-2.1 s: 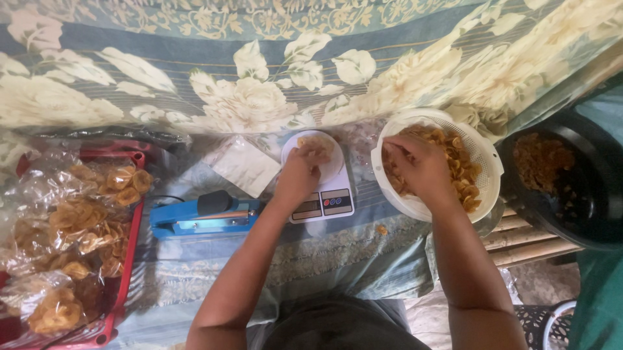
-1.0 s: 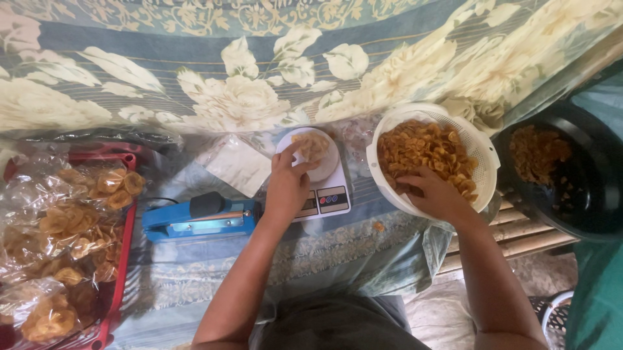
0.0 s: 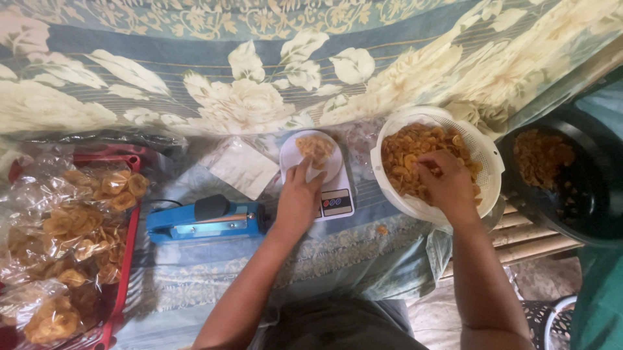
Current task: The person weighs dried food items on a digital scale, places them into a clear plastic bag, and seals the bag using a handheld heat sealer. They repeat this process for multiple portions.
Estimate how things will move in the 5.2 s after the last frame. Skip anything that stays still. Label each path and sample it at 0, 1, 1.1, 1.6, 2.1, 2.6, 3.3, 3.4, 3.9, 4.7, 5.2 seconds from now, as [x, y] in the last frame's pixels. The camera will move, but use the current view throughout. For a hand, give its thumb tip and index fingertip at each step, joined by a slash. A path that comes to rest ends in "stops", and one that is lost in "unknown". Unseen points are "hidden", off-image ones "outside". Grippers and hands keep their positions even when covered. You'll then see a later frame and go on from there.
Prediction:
single golden dried chip: hidden hidden hidden hidden hidden hidden hidden [440, 168] [343, 215] [453, 156] hidden
left hand: [316, 192]/[324, 174] [360, 186]/[360, 167] [390, 174]/[384, 157] [412, 164]/[411, 149] [378, 166]/[388, 151] [307, 191]/[316, 176] [311, 193]/[320, 180] [310, 193]/[319, 180] [304, 199]/[314, 183] [300, 204]/[312, 186] [312, 187]/[316, 167]
right hand: [415, 163]/[419, 156] [422, 166]/[427, 161] [408, 172]/[409, 165] [435, 169]/[435, 160] [423, 176]/[418, 170] [419, 178]/[418, 172] [433, 171]/[434, 160] [438, 170]/[438, 164] [348, 208]/[345, 201] [457, 162]/[457, 151] [338, 192]/[325, 170]

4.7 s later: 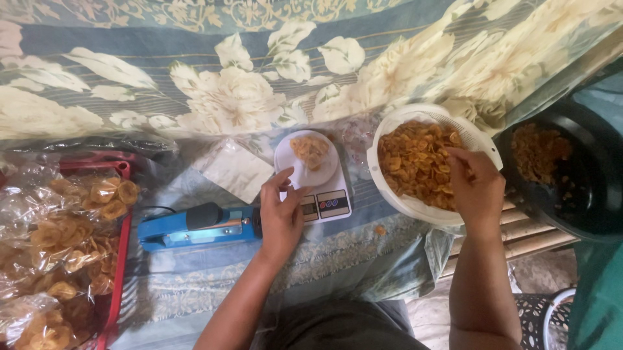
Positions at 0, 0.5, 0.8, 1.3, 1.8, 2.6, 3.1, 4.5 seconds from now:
small clear bag of dried chips: [310, 152] [307, 147] [320, 154] [327, 185] [355, 164] [342, 165] [333, 170] [321, 176]
left hand: [296, 205]/[308, 186] [308, 187]/[312, 166] [300, 166]/[301, 156] [315, 178]/[308, 172] [343, 157]/[337, 126] [322, 153]/[329, 155] [314, 156]/[324, 158] [301, 164]/[307, 159]
right hand: [453, 159]/[453, 147] [334, 191]/[321, 170] [345, 160]/[343, 159] [351, 167]/[351, 168] [388, 147]/[391, 120] [370, 153]/[363, 144] [351, 154]/[344, 148] [335, 155]/[328, 153]

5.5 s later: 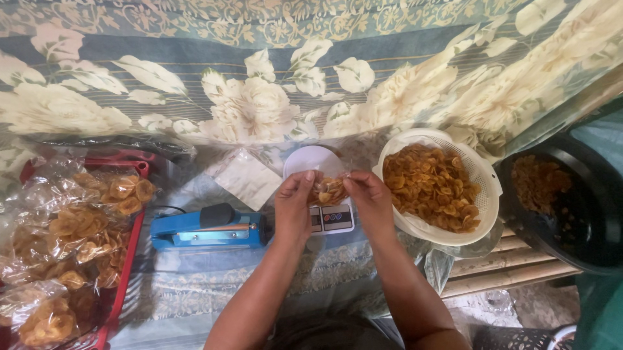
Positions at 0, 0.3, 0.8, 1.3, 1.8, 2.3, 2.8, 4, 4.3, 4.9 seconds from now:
small clear bag of dried chips: [329, 190] [329, 189] [328, 196] [325, 198] [318, 202] [319, 197] [328, 193] [345, 188] [342, 194] [334, 187]
left hand: [308, 176]/[315, 176] [308, 177]/[313, 177] [309, 180]/[315, 179] [305, 181]/[313, 182] [295, 181]/[305, 181] [298, 186]/[305, 182] [306, 197]/[309, 184] [323, 185]/[324, 183] [329, 184]/[332, 183] [311, 174]/[321, 174]
right hand: [349, 184]/[348, 176] [354, 181]/[355, 170] [351, 178]/[339, 178] [343, 178]/[337, 171] [335, 180]/[326, 180] [336, 179]/[329, 174] [348, 169]/[341, 165] [370, 166]/[363, 162] [363, 170]/[356, 165] [360, 174]/[352, 171]

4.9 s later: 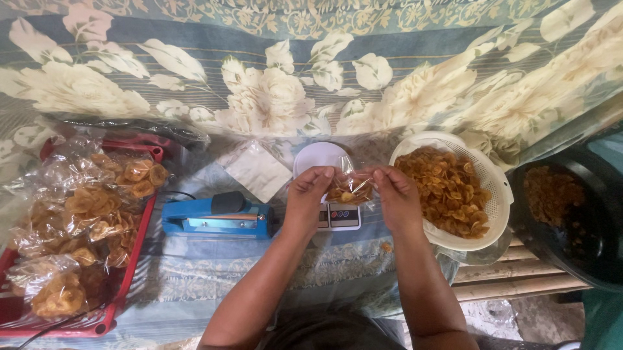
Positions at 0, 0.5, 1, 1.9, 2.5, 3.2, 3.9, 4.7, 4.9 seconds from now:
small clear bag of dried chips: [349, 187] [348, 194] [334, 196] [303, 193] [322, 193] [314, 184] [212, 191] stops
left hand: [328, 172]/[338, 173] [328, 181]/[335, 179] [315, 175]/[325, 175] [277, 179]/[287, 177] [299, 177]/[308, 175] [281, 182]/[287, 176] [204, 246]/[197, 232] [207, 234]/[200, 223] [208, 231]/[202, 223]
right hand: [376, 175]/[368, 172] [366, 176]/[356, 173] [355, 177]/[350, 172] [323, 177]/[315, 176] [354, 168]/[341, 169] [321, 165]/[315, 164] [227, 231]/[209, 227] [241, 231]/[216, 218] [234, 223]/[207, 215]

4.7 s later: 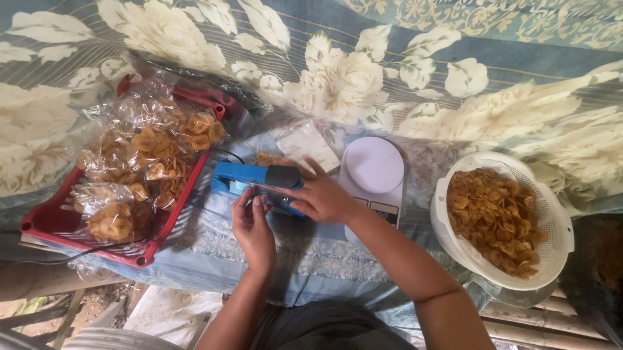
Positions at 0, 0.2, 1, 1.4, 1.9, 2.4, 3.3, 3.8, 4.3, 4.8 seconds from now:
left hand: [256, 200]/[252, 188] [257, 197]/[253, 187] [270, 196]/[244, 179] [270, 198]/[240, 179] [272, 201]/[239, 180] [275, 201]/[241, 181] [275, 198]/[238, 177] [275, 200]/[237, 180] [268, 203]/[247, 193] [273, 200]/[257, 188]
right hand: [289, 206]/[270, 187] [284, 197]/[262, 182] [278, 194]/[259, 174] [269, 197]/[253, 166] [266, 203]/[247, 178] [279, 212]/[264, 179] [292, 193]/[279, 174] [300, 200]/[289, 185] stops

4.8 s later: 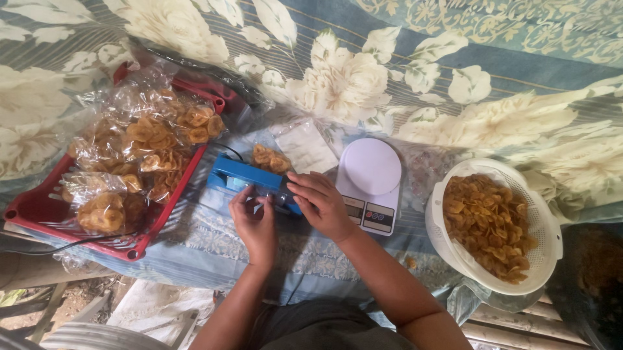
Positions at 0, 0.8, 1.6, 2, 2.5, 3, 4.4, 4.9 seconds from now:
small clear bag of dried chips: [271, 161] [269, 161] [264, 183] [266, 162] [269, 164] [268, 165] [270, 159] [269, 160]
left hand: [268, 199]/[252, 186] [269, 201]/[242, 183] [272, 192]/[243, 175] [274, 195]/[241, 179] [272, 198]/[235, 180] [271, 199]/[234, 180] [267, 190]/[272, 197] [267, 191]/[271, 199]
right hand: [294, 197]/[288, 185] [295, 198]/[288, 184] [278, 178]/[270, 161] [287, 195]/[278, 176] [290, 201]/[283, 182] [291, 203]/[285, 185] [292, 196]/[289, 182] [292, 197]/[289, 183]

